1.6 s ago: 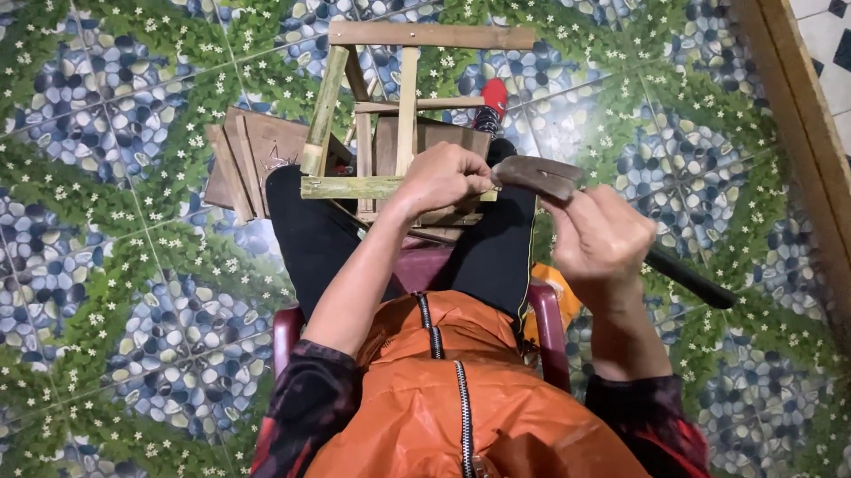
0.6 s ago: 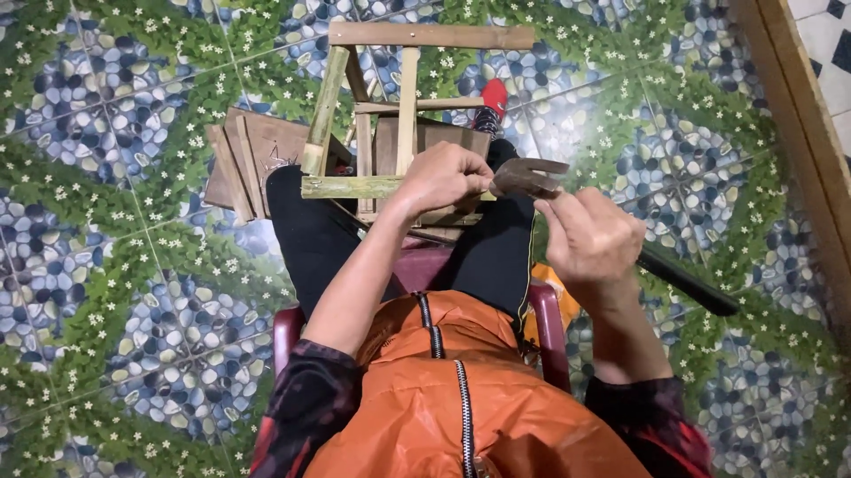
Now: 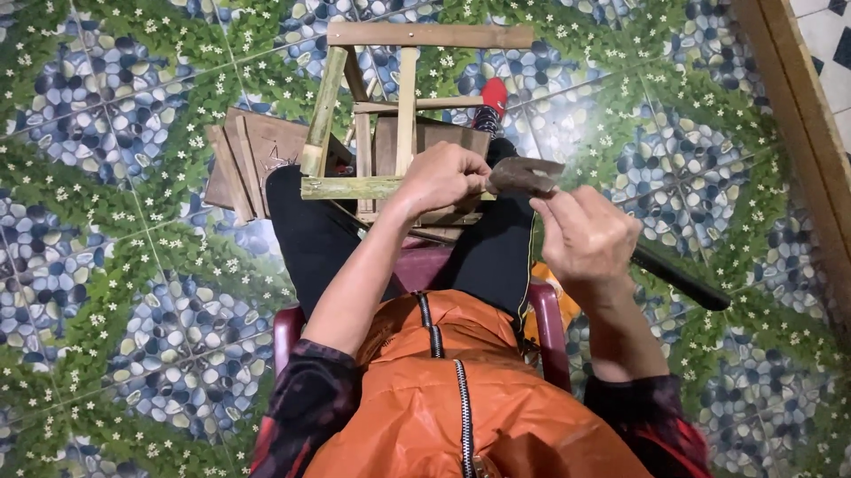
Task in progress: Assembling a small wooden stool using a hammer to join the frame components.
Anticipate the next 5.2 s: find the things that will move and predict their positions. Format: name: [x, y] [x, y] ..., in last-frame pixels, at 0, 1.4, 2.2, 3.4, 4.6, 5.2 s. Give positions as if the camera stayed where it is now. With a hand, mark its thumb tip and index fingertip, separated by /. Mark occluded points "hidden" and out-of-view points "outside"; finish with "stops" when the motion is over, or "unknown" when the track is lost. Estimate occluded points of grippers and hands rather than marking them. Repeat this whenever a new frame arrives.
claw hammer with black handle: [539, 185] [506, 180] [506, 179] [499, 183] [493, 184] [491, 184]
left hand: [489, 182]/[486, 192] [465, 203]/[476, 176] [475, 203]/[478, 177] [479, 217]/[481, 191] [468, 206]/[465, 207] [466, 201]/[462, 195]
right hand: [535, 199]/[547, 214] [482, 191]/[497, 195] [482, 196]/[494, 199] [480, 197]/[490, 200] stops

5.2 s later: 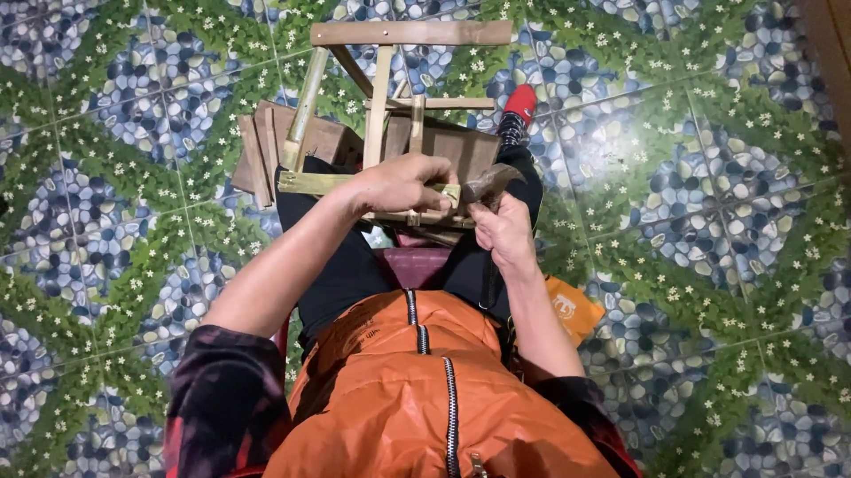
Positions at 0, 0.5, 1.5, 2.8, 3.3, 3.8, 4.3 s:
claw hammer with black handle: [485, 190] [484, 190] [484, 188] [505, 185] [506, 182] [517, 179] [528, 182]
wooden and bamboo stool frame: [378, 117] [381, 117] [384, 117] [392, 120] [397, 120] [401, 120] [387, 118]
left hand: [448, 204]/[446, 198] [451, 195]/[453, 194] [453, 203]/[459, 199] [466, 194]/[468, 195] [468, 195]/[466, 197] [468, 200]/[467, 203] [460, 183]/[452, 191]
right hand: [471, 204]/[477, 206] [468, 205]/[474, 206] [466, 204]/[474, 206] [482, 196]/[518, 211] [482, 197]/[522, 212] [494, 185]/[524, 200] [498, 190]/[526, 202]

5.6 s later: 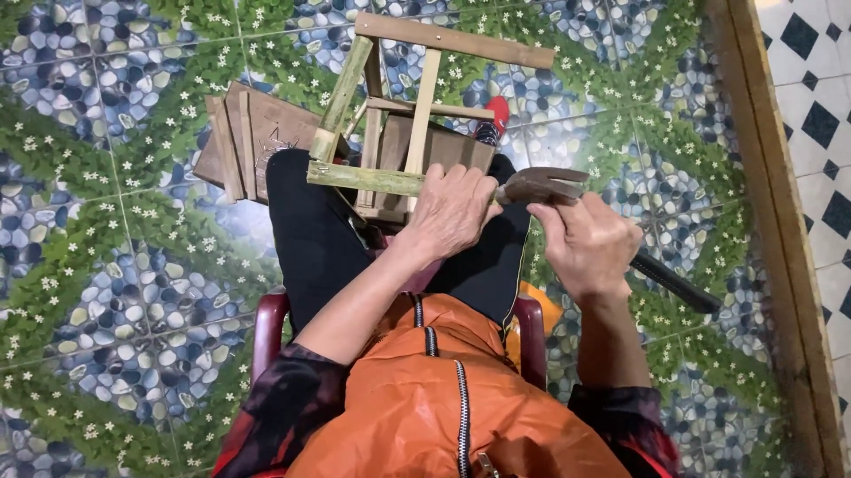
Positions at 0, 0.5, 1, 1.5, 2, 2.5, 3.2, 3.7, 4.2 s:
claw hammer with black handle: [556, 191] [565, 197] [576, 205] [572, 195] [561, 195] [557, 190] [569, 188] stops
left hand: [505, 207]/[486, 192] [505, 210]/[485, 193] [507, 209]/[484, 194] [509, 207]/[483, 194] [508, 201]/[493, 187] [504, 196]/[503, 182] [505, 196]/[505, 181] [504, 198]/[498, 184] [502, 198]/[496, 187]
right hand: [532, 204]/[556, 218] [539, 204]/[559, 218] [555, 207]/[575, 219] [549, 202]/[560, 209] [528, 198]/[553, 209] [523, 191]/[548, 205] [543, 200]/[560, 215] [530, 201]/[554, 214] [536, 194]/[555, 213]

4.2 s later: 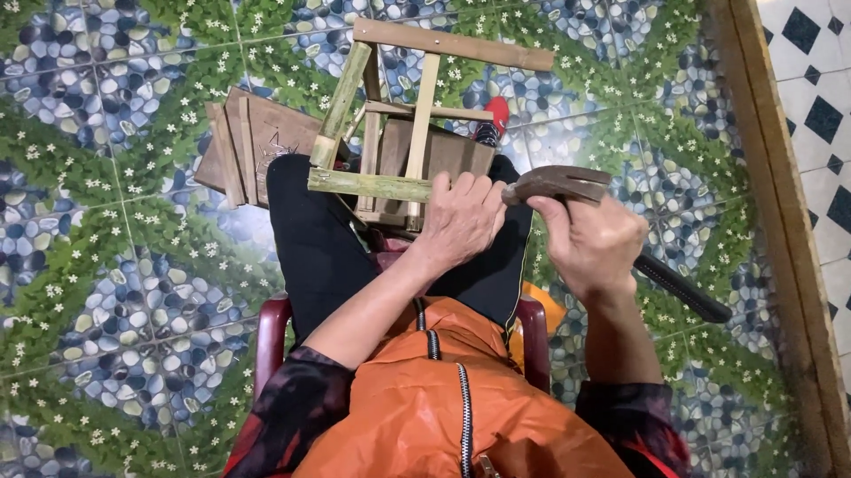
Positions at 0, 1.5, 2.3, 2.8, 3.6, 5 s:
claw hammer with black handle: [568, 189] [580, 197] [548, 276] [564, 230] [579, 213] [564, 211]
right hand: [535, 197]/[555, 215] [535, 200]/[537, 205] [554, 273]/[549, 237] [550, 275]/[566, 240] [587, 230]/[593, 235] [564, 228]/[565, 230]

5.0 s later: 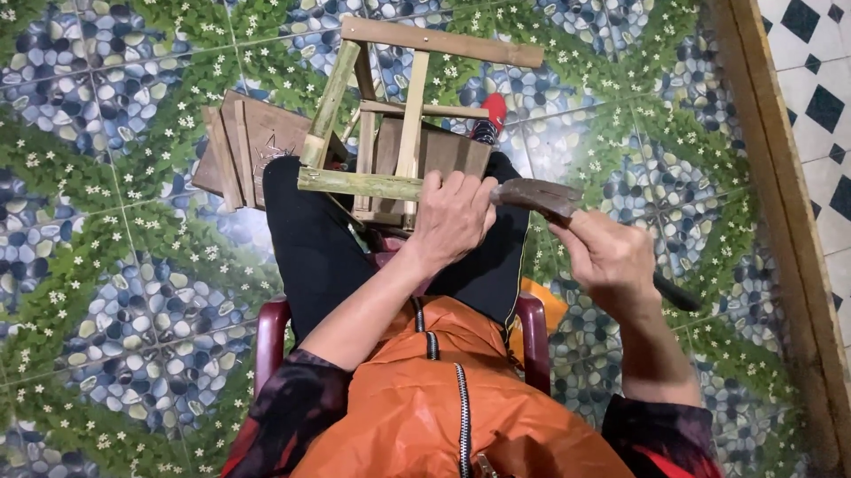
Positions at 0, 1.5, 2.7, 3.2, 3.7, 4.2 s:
left hand: [491, 199]/[488, 186] [492, 197]/[485, 190] [481, 217]/[479, 200] [480, 216]/[480, 200] [480, 209]/[485, 203] [481, 207]/[489, 198]
right hand: [559, 226]/[560, 228] [559, 222]/[558, 219] [552, 222]/[549, 217] [554, 225]/[551, 219] [562, 221]/[566, 233] [576, 219]/[574, 232]

